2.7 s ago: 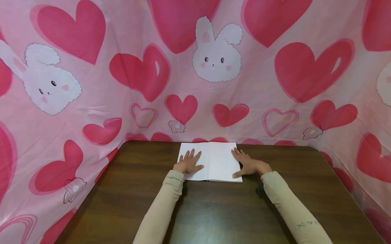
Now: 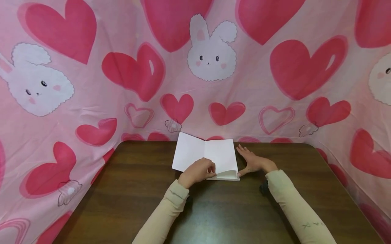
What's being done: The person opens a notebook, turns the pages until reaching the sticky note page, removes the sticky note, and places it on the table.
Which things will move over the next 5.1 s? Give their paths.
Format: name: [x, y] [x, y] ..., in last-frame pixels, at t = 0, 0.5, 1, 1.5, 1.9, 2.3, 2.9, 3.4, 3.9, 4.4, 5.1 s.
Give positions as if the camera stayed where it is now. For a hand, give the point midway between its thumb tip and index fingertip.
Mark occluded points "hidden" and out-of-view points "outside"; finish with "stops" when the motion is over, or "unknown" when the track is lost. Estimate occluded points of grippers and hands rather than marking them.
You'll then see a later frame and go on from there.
left hand: [216, 177] [211, 171] [206, 159] [195, 162] [178, 170] [174, 174] [175, 175] [193, 161] [204, 156] stops

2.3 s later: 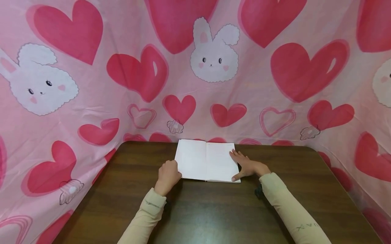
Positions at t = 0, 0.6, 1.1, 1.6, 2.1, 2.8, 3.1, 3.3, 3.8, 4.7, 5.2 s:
left hand: [175, 174] [175, 176] [194, 162] [205, 158] stops

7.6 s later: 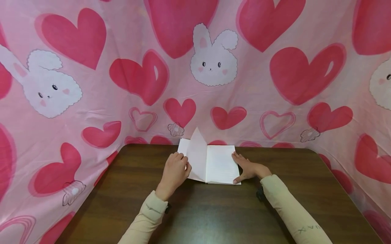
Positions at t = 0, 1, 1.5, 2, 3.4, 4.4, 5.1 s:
left hand: [186, 165] [175, 178] [175, 175] [196, 160] [203, 161] [203, 161] [213, 174]

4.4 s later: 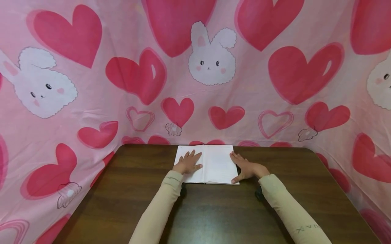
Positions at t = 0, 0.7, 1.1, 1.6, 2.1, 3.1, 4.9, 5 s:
left hand: [201, 161] [211, 174] [215, 183] [214, 181] [209, 178] [200, 161] [173, 180] [173, 179]

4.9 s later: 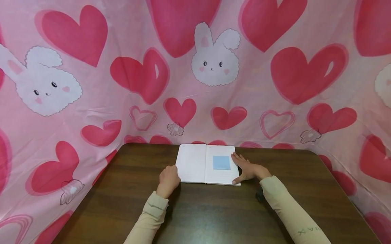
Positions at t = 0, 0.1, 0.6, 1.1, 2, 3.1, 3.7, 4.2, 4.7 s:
left hand: [174, 179] [174, 178] [186, 163] [205, 158] [203, 160] [202, 162] unknown

